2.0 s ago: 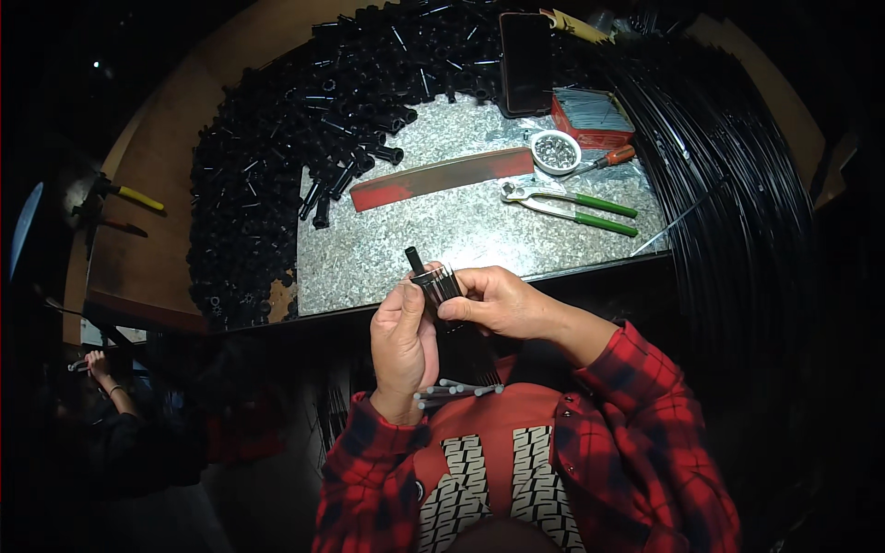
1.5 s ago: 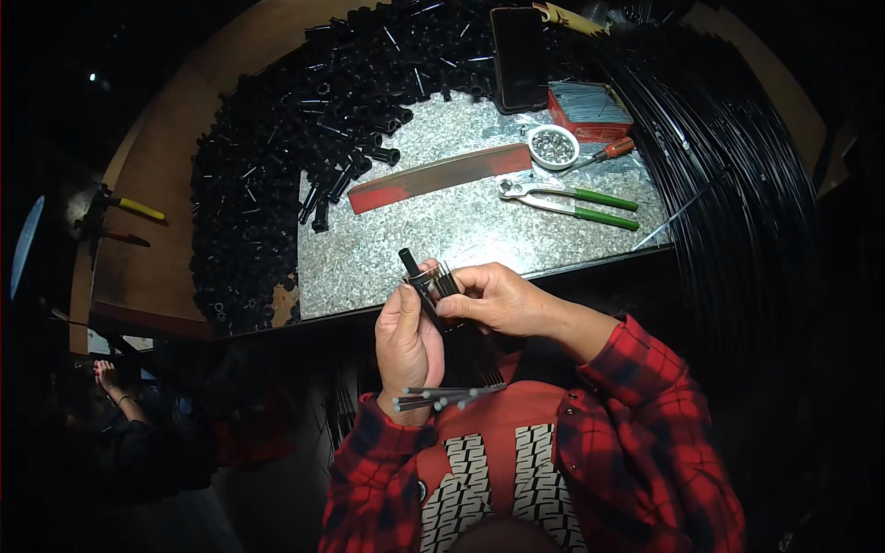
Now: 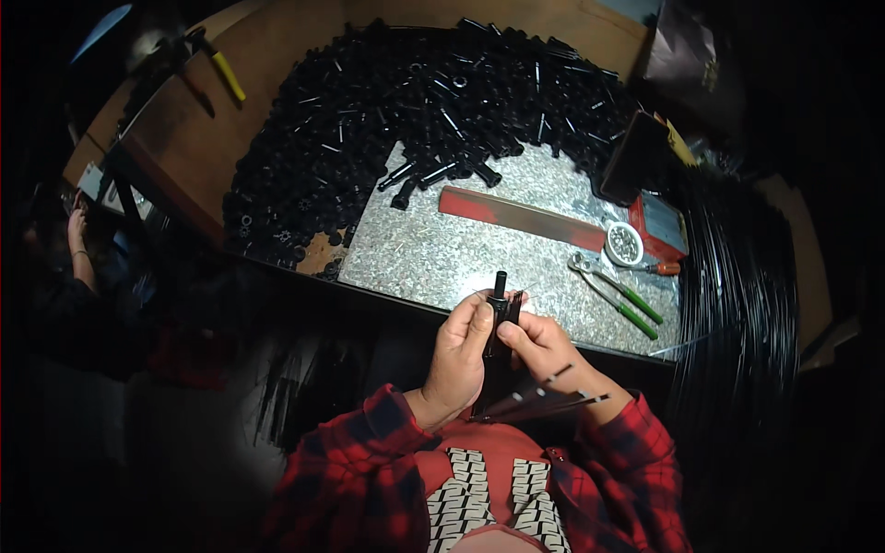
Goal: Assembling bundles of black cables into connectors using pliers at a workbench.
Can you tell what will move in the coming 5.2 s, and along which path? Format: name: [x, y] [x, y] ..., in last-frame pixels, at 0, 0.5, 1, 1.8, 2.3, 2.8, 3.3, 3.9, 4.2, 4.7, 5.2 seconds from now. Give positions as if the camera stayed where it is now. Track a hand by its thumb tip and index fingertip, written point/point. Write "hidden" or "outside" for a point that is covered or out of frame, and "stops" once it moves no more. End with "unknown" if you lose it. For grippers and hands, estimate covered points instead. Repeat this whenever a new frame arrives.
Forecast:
bundle of black rods with hub and tie wire: [498, 336] [493, 324] [493, 320] [518, 335] [517, 332] [518, 334] [516, 335] [508, 330] [502, 335] [488, 334] [477, 343]
black plastic tubular connector: [484, 173] [484, 173] [499, 171] [531, 264] [525, 264] [519, 270] [521, 270] [519, 266] [515, 266] [495, 259] [477, 259]
left hand: [486, 304]/[509, 295] [480, 293]/[509, 282] [481, 292]/[512, 280] [512, 304]/[542, 315] [510, 306]/[541, 317] [511, 307]/[543, 314] [509, 305]/[541, 315] [500, 306]/[529, 298] [495, 307]/[519, 299] [478, 295]/[510, 291] [466, 299]/[495, 285]
right hand: [500, 327]/[498, 344] [547, 248]/[555, 250] [515, 179]/[509, 155] [535, 278]/[527, 224] [533, 271]/[534, 223] [530, 280]/[521, 236] [529, 277]/[530, 234] [524, 300]/[525, 237] [514, 321]/[515, 293] [495, 312]/[514, 284] [482, 319]/[483, 333]

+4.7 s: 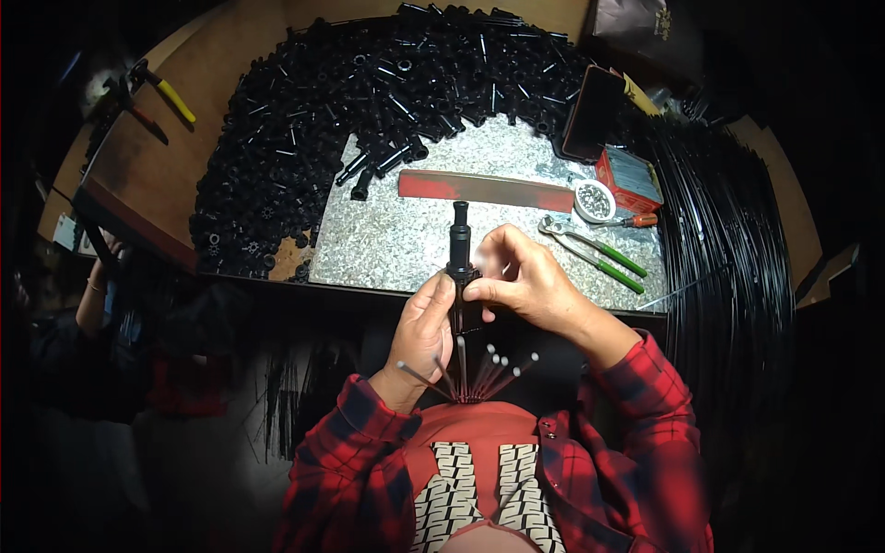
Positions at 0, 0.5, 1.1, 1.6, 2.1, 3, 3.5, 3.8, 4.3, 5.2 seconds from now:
bundle of black rods with hub and tie wire: [465, 312] [454, 323] [442, 327] [444, 331] [439, 331] [435, 326] [434, 318] [415, 302] [344, 293] [338, 320]
black plastic tubular connector: [459, 235] [441, 237] [426, 240] [425, 242] [418, 242] [410, 248] [410, 247] [394, 221] [333, 251] [325, 285]
left hand: [447, 273]/[481, 265] [435, 280]/[464, 261] [421, 286]/[442, 259] [426, 288]/[450, 267] [416, 288]/[435, 263] [416, 287]/[449, 263] [420, 282]/[452, 252] [386, 268]/[398, 242] [356, 277]/[346, 265] [354, 331]/[347, 283]
right hand: [469, 288]/[485, 257] [456, 298]/[460, 312] [444, 301]/[456, 319] [442, 302]/[461, 321] [439, 303]/[459, 321] [442, 305]/[450, 323] [441, 300]/[452, 319] [417, 280]/[435, 296] [367, 304]/[396, 301] [368, 337]/[390, 331]

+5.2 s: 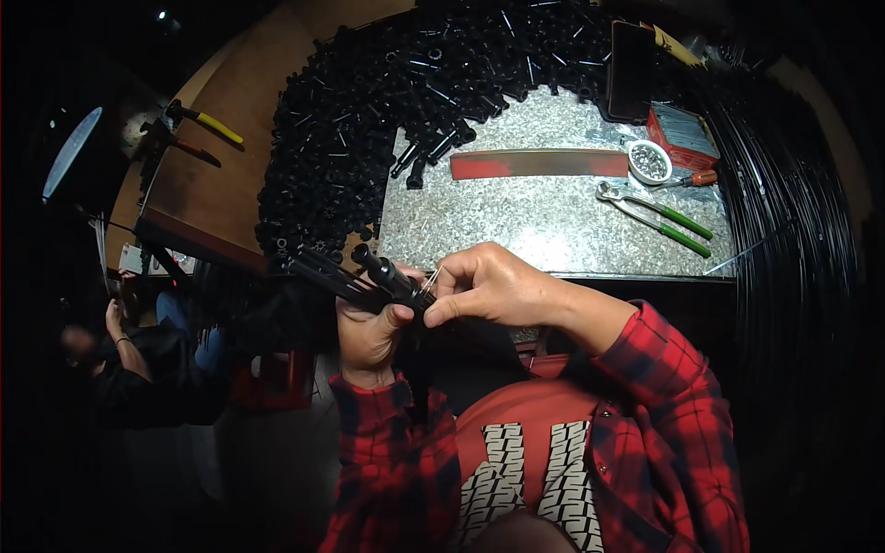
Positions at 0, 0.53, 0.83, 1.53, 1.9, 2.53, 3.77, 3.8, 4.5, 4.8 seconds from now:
bundle of black rods with hub and tie wire: [398, 304] [402, 280] [389, 283] [387, 303] [400, 295] [369, 309] [424, 311] [424, 311] [444, 308] [446, 297]
black plastic tubular connector: [383, 272] [386, 252] [374, 260] [372, 284] [386, 279] [355, 301] [421, 306] [421, 305] [439, 300] [447, 288]
green-handled pliers: [654, 217] [654, 217] [654, 217] [654, 217] [654, 217] [652, 214] [562, 256] [561, 259] [548, 338] [545, 336]
left hand: [413, 313]/[405, 269] [432, 265]/[398, 242] [418, 273]/[402, 260] [424, 289]/[405, 282] [440, 290]/[423, 275] [406, 283]/[403, 281] [481, 345]/[450, 267] [477, 348]/[450, 264] [488, 355]/[486, 290] [501, 341]/[492, 296]
right hand: [429, 318]/[451, 311] [429, 278]/[450, 280] [430, 291]/[443, 291] [429, 309]/[441, 302] [441, 302]/[455, 295] [652, 230]/[667, 220] [603, 255]/[596, 226] [599, 257]/[590, 228] [572, 362]/[570, 345] [572, 387]/[565, 354]

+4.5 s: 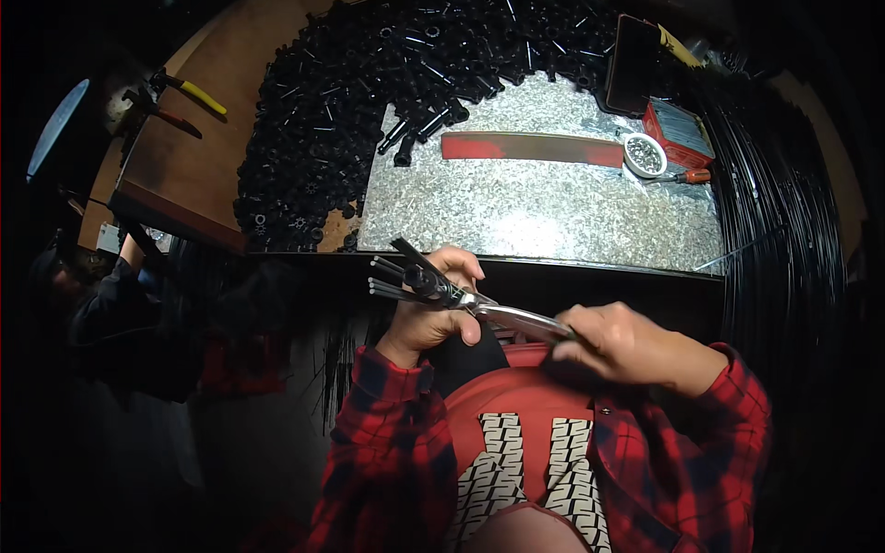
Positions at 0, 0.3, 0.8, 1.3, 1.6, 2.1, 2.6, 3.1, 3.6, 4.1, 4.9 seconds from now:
bundle of black rods with hub and tie wire: [431, 290] [435, 279] [434, 276] [437, 271] [424, 261] [431, 267] [443, 273] [428, 269] [443, 285] [460, 301] [451, 285]
black plastic tubular connector: [427, 282] [435, 269] [439, 264] [440, 257] [425, 246] [432, 254] [448, 266] [422, 258] [446, 281] [466, 298] [456, 278]
green-handled pliers: [539, 326] [534, 324] [530, 329] [530, 329] [520, 287] [532, 311] [548, 310] [541, 306] [558, 308] [565, 316] [556, 316]
left hand: [478, 341]/[476, 273] [493, 327]/[482, 280] [499, 316]/[479, 284] [491, 317]/[480, 275] [488, 289]/[465, 262] [494, 306]/[471, 271] [491, 333]/[478, 290] [482, 321]/[466, 249] [495, 348]/[471, 267] [513, 357]/[484, 283] [520, 334]/[476, 268]
right hand: [563, 352]/[561, 334] [562, 377]/[555, 343] [553, 377]/[557, 345] [572, 328]/[569, 366] [564, 319]/[569, 281] [571, 345]/[563, 312] [579, 346]/[567, 327] [558, 339]/[574, 329] [606, 317]/[609, 286] [605, 320]/[620, 299] [590, 361]/[582, 333]

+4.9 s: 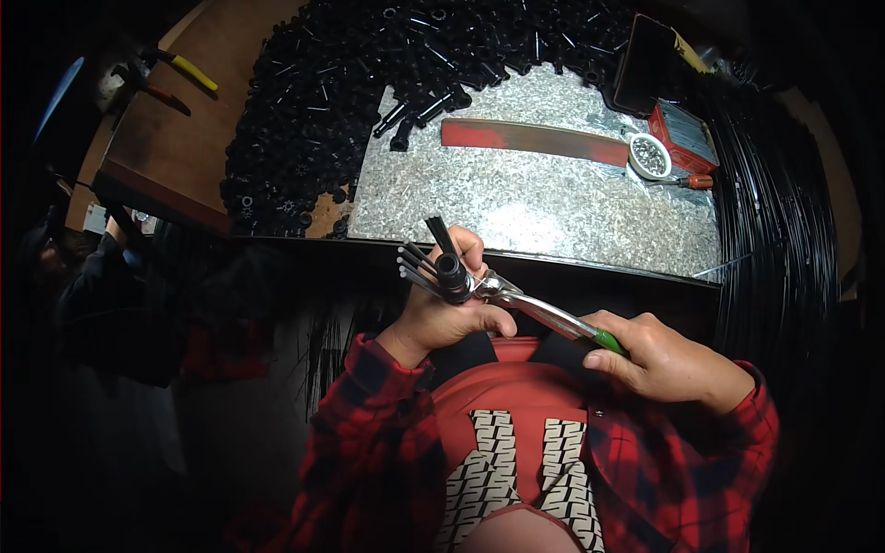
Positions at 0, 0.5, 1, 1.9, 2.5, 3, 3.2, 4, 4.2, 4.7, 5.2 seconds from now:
bundle of black rods with hub and tie wire: [445, 279] [459, 286] [425, 259] [451, 296] [454, 298] [456, 303] [454, 299] [435, 278] [429, 286] [422, 278] [435, 278]
black plastic tubular connector: [451, 272] [469, 279] [432, 252] [458, 296] [463, 298] [465, 305] [463, 299] [440, 276] [433, 284] [428, 274] [441, 274]
green-handled pliers: [556, 318] [559, 320] [525, 300] [470, 251] [476, 238] [474, 239] [473, 241] [477, 253] [566, 195] [604, 242] [570, 270]
left hand: [516, 333]/[471, 263] [522, 336]/[481, 269] [473, 302]/[452, 253] [491, 344]/[509, 290] [487, 338]/[494, 286] [484, 350]/[497, 285] [487, 350]/[499, 276] [486, 316]/[469, 281] [499, 301]/[463, 289] [493, 292]/[463, 265] [485, 332]/[462, 250]
right hand: [587, 364]/[578, 334] [587, 364]/[582, 334] [558, 349]/[565, 308] [510, 297]/[515, 280] [506, 289]/[511, 276] [508, 293]/[515, 279] [506, 298]/[511, 285] [505, 306]/[510, 290] [559, 273]/[559, 242] [628, 269]/[655, 265] [624, 251]/[633, 244]

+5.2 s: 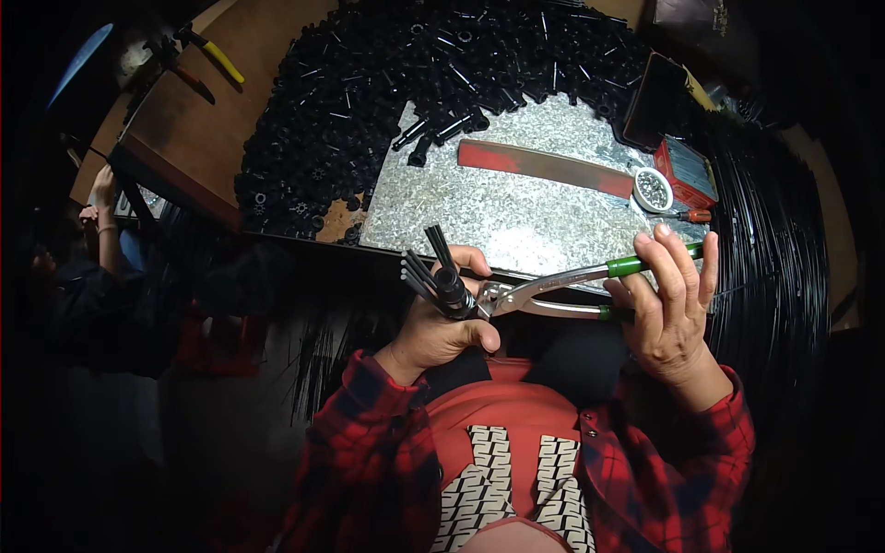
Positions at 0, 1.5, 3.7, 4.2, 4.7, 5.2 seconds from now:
bundle of black rods with hub and tie wire: [445, 290] [449, 294] [477, 285] [433, 326] [445, 317] [463, 299]
black plastic tubular connector: [451, 288] [455, 294] [489, 274] [440, 325] [453, 318] [474, 305]
green-handled pliers: [574, 292] [560, 328] [688, 233] [625, 167] [629, 163] [531, 287]
left hand: [491, 345]/[471, 267] [494, 345]/[506, 293] [530, 319]/[502, 253] [499, 366]/[473, 278] [506, 353]/[484, 274] [540, 340]/[523, 291]
right hand: [625, 277]/[634, 270] [599, 353]/[613, 311] [663, 258]/[657, 261] [651, 190]/[651, 183] [655, 194]/[657, 186] [511, 313]/[517, 296]

